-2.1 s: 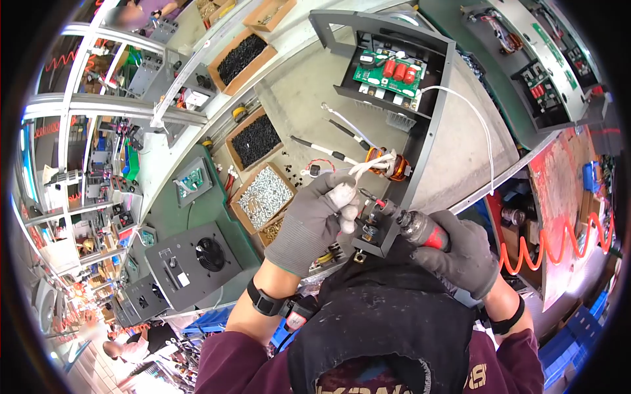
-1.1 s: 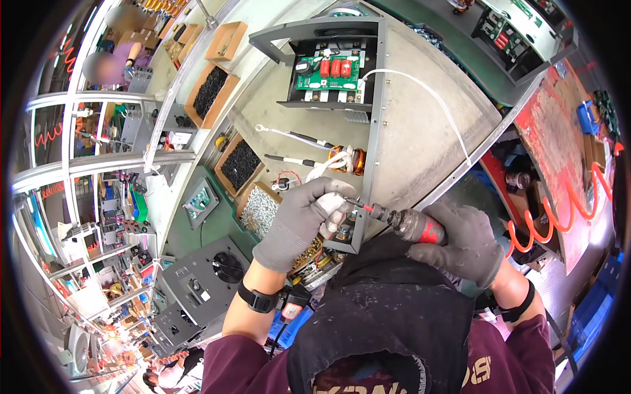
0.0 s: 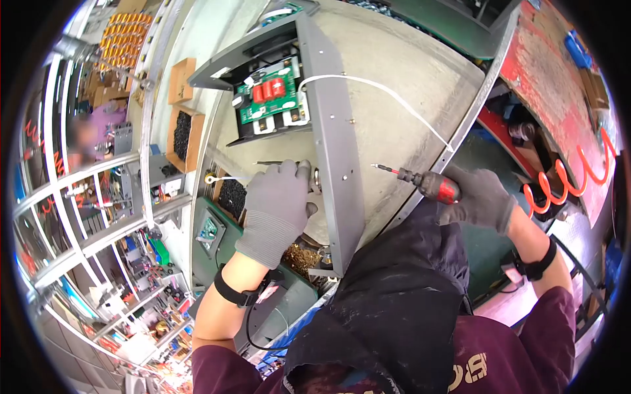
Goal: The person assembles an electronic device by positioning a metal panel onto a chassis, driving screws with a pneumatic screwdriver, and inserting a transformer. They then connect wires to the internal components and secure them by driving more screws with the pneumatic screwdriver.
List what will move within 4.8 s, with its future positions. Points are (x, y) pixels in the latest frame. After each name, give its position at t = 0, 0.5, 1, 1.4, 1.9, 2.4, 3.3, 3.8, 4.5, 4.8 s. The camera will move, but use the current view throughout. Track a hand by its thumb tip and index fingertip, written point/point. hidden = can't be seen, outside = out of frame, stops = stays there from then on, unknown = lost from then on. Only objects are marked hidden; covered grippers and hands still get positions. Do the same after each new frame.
dark grey metal chassis with circuit board: (314, 133) (311, 133) (314, 130) (313, 131) (314, 130) (288, 146) (311, 128) (331, 100) (313, 124) (312, 128)
red pneumatic screwdriver: (438, 187) (421, 178) (419, 174) (413, 167) (412, 167) (487, 152) hidden hidden hidden hidden
silver pneumatic wrench with long socket shaft: (74, 47) (74, 47) (74, 47) (74, 47) (74, 47) hidden hidden (86, 36) (210, 54) (289, 80)
copper coil transformer with white leads: (312, 178) hidden hidden hidden hidden (293, 189) (305, 184) stops
left hand: (308, 202)/(300, 171) (308, 179)/(308, 170) (308, 181)/(311, 166) (311, 180)/(312, 164) (312, 177)/(313, 167) (233, 218)/(225, 203) (307, 258)/(314, 245) (337, 238)/(342, 221) (300, 240)/(320, 236) (296, 241)/(318, 239)
right hand: (437, 222)/(446, 182) (427, 212)/(430, 177) (431, 208)/(431, 171) (426, 189)/(422, 160) (425, 185)/(419, 157) (488, 171)/(496, 143) (425, 48)/(401, 28) (78, 53)/(87, 49) (136, 47)/(139, 60) (238, 62)/(245, 73)

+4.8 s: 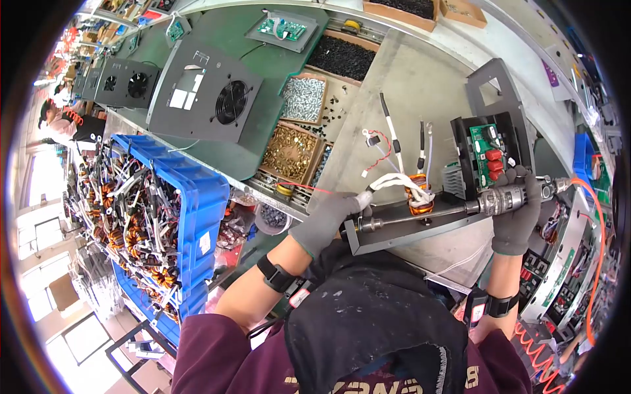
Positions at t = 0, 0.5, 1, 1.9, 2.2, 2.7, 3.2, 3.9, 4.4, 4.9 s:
dark grey metal chassis with circuit board: (456, 189) (456, 188) (456, 190) (466, 183) (459, 187) (449, 132) (450, 184) (477, 164) stops
silver pneumatic wrench with long socket shaft: (505, 199) (499, 192) (516, 186) hidden hidden hidden hidden hidden hidden hidden
copper coil transformer with white leads: (419, 194) (419, 194) (419, 194) (419, 194) (423, 197) (397, 135) (416, 174) (453, 146) stops
flat silver metal bus bar: hidden hidden hidden hidden hidden (396, 76) (433, 145) (471, 122) (471, 122) (455, 135)
thin red wire: (306, 187) (306, 187) (306, 187) (306, 187) (306, 187) (292, 101) (323, 134) (362, 181) stops
left hand: (369, 195)/(370, 213) (366, 192)/(368, 211) (366, 196)/(371, 210) (373, 202)/(376, 204) (375, 195)/(376, 209) (348, 174)/(349, 163) (361, 179)/(366, 174) (304, 187)/(307, 178) (291, 165)/(294, 156) (289, 163)/(290, 157)
right hand: (531, 177)/(520, 170) (524, 168)/(515, 168) (548, 161)/(535, 154) unknown

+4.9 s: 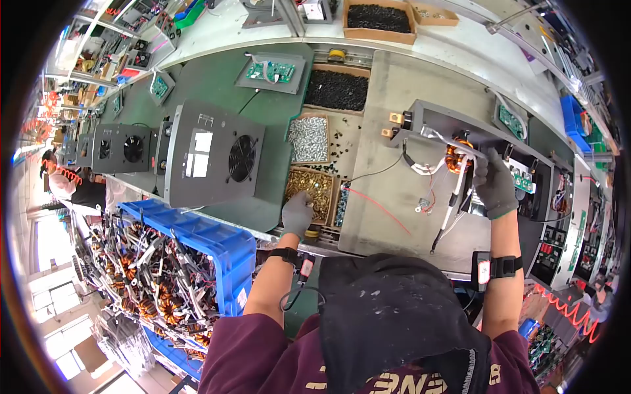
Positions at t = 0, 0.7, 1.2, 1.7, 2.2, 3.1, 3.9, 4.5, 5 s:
red pneumatic screwdriver: (521, 308) (521, 308) (521, 308) (521, 308) (517, 307) (586, 292) (575, 200) (567, 181) (557, 170)
left hand: (309, 205)/(308, 199) (313, 201)/(309, 197) (316, 208)/(314, 207) (340, 211)/(337, 212) (337, 205)/(333, 204) (510, 190)/(509, 194) (505, 168)/(503, 192) (501, 158)/(503, 183) (496, 192)/(500, 198)
right hand: (494, 148)/(486, 152) (518, 203)/(510, 195) (518, 230)/(507, 219) (510, 285)/(504, 275) (507, 309)/(510, 314) (593, 298)/(601, 276) (567, 198)/(574, 179) (547, 169)/(561, 159) (532, 160)/(543, 148)

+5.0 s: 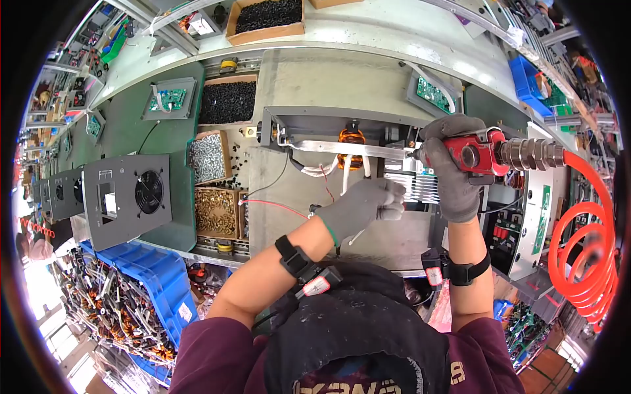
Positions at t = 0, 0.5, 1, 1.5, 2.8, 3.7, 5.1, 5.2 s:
red pneumatic screwdriver: (468, 155) (490, 228) (493, 277) (507, 269) (518, 202) (511, 186) (503, 311) (503, 319)
copper coil transformer with white leads: (351, 149) (351, 149) (351, 149) (353, 145) (357, 141) (357, 148) (364, 175) (364, 175)
left hand: (393, 189)/(401, 195) (369, 191)/(382, 209) (384, 204)/(380, 245) (370, 195)/(373, 189) (410, 185)/(397, 174) (398, 194)/(409, 185) (400, 213)/(408, 229) (401, 215)/(407, 237)
right hand: (428, 145)/(443, 125) (466, 206)/(491, 174) (483, 278)/(505, 233) (499, 265)/(520, 229) (502, 184)/(521, 166) (476, 172)/(495, 153) (481, 309)/(515, 266) (479, 318)/(513, 279)

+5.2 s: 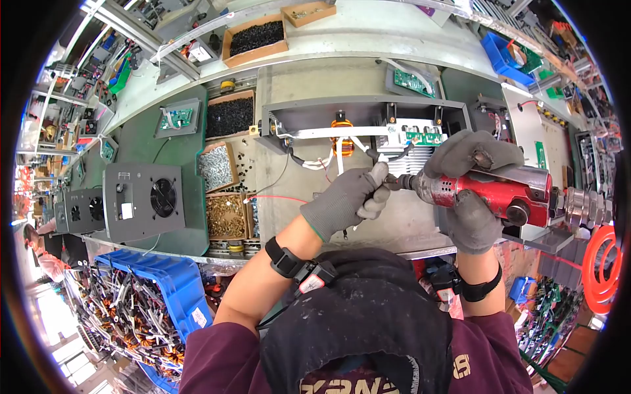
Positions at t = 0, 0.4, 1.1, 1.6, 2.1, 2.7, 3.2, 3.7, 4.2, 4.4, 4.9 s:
red pneumatic screwdriver: (485, 194) (510, 196) (530, 191) (519, 155) (505, 125) (494, 113) (500, 120) (502, 123) (514, 130) (519, 136) (512, 126)
copper coil transformer with white leads: (342, 137) (344, 138) (355, 133) (354, 129) (350, 143) (349, 145) (357, 146) stops
left hand: (381, 166)/(393, 189) (360, 211)/(355, 205) (416, 187)/(412, 176) (413, 147)/(415, 163) (422, 148)/(418, 139) (411, 165)/(418, 155) (400, 182)/(409, 163) (237, 188)/(238, 186) (227, 162)/(227, 163) (243, 128)/(243, 127) (266, 125)/(267, 116)
right hand: (457, 201)/(480, 158) (506, 210)/(516, 152) (546, 181)/(538, 166) (523, 136)/(518, 125) (484, 112)/(496, 99) (465, 103)/(475, 94) (480, 112)/(483, 94) (485, 112)/(491, 99) (502, 119)/(504, 113) (506, 123)/(507, 116) (496, 116)/(499, 110)

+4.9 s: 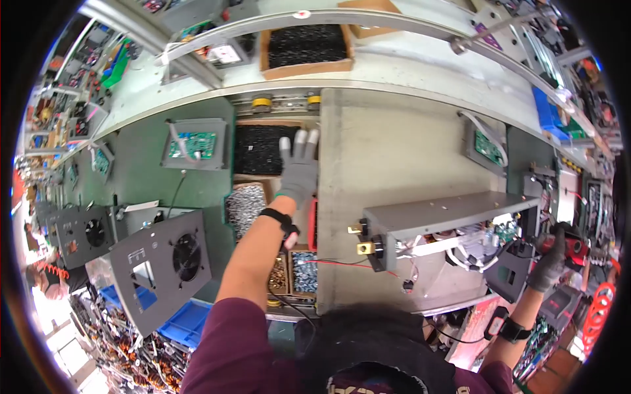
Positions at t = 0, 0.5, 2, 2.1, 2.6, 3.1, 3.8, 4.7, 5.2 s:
red pneumatic screwdriver: (567, 248) (564, 248) (582, 279) (583, 290) (563, 337) outside (513, 381) (528, 323) (510, 286)
thin red wire: (345, 263) (345, 263) (345, 263) (345, 263) (345, 263) (345, 276) (345, 272) (416, 238) (413, 236)
left hand: (317, 168)/(318, 154) (325, 183)/(338, 162) (304, 174)/(305, 168) (304, 175)/(306, 169) (301, 186)/(303, 177) (425, 327)/(429, 329) (441, 320)/(433, 317) (414, 274)/(414, 270) (417, 263)/(416, 264)
right hand: (559, 234)/(563, 226) (560, 234)/(566, 225) (581, 261)/(595, 251) (583, 272)/(597, 261) (561, 336)/(583, 311) outside/(531, 378) (504, 393)/(523, 358) (523, 322)/(547, 291) (494, 280)/(515, 252)

